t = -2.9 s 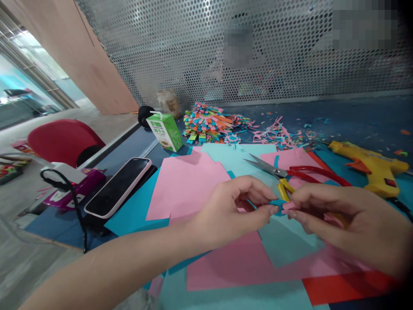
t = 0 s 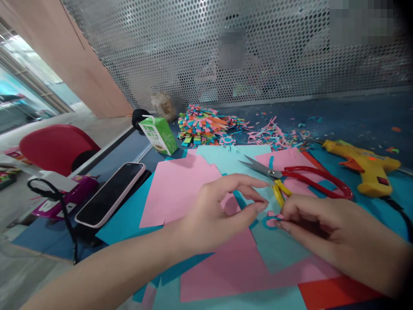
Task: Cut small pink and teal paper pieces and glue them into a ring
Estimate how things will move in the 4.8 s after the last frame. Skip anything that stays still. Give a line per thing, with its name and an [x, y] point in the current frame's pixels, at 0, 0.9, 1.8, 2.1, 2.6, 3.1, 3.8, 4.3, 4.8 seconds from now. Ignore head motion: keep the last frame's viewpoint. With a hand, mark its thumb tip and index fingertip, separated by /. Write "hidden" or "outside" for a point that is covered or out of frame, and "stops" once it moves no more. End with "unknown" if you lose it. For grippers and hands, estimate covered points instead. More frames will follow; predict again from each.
small teal and pink paper ring: [272, 220] [272, 223] [273, 227] [276, 231] [280, 230] [281, 230] [282, 227] stops
left hand: [264, 205]/[266, 186] [272, 217]/[267, 198] [267, 221]/[270, 205] [267, 209]/[268, 194] [276, 219]/[273, 200] [276, 214]/[273, 197] [274, 213]/[277, 196] [273, 216]/[277, 201] [272, 218]/[281, 206]
right hand: [276, 222]/[287, 236] [282, 227]/[291, 239] [285, 230]/[292, 243] [280, 231]/[292, 244] [281, 231]/[299, 246] [282, 228]/[301, 244] [279, 225]/[296, 239] [282, 224]/[300, 240] [279, 228]/[300, 240]

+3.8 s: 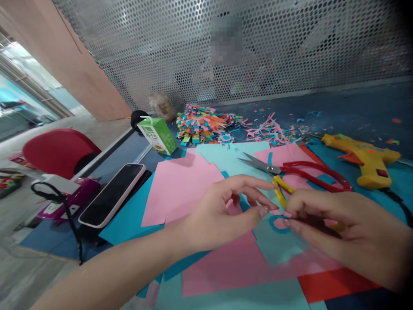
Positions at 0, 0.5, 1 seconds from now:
left hand: [271, 208]/[274, 192] [271, 211]/[275, 197] [269, 213]/[278, 201]

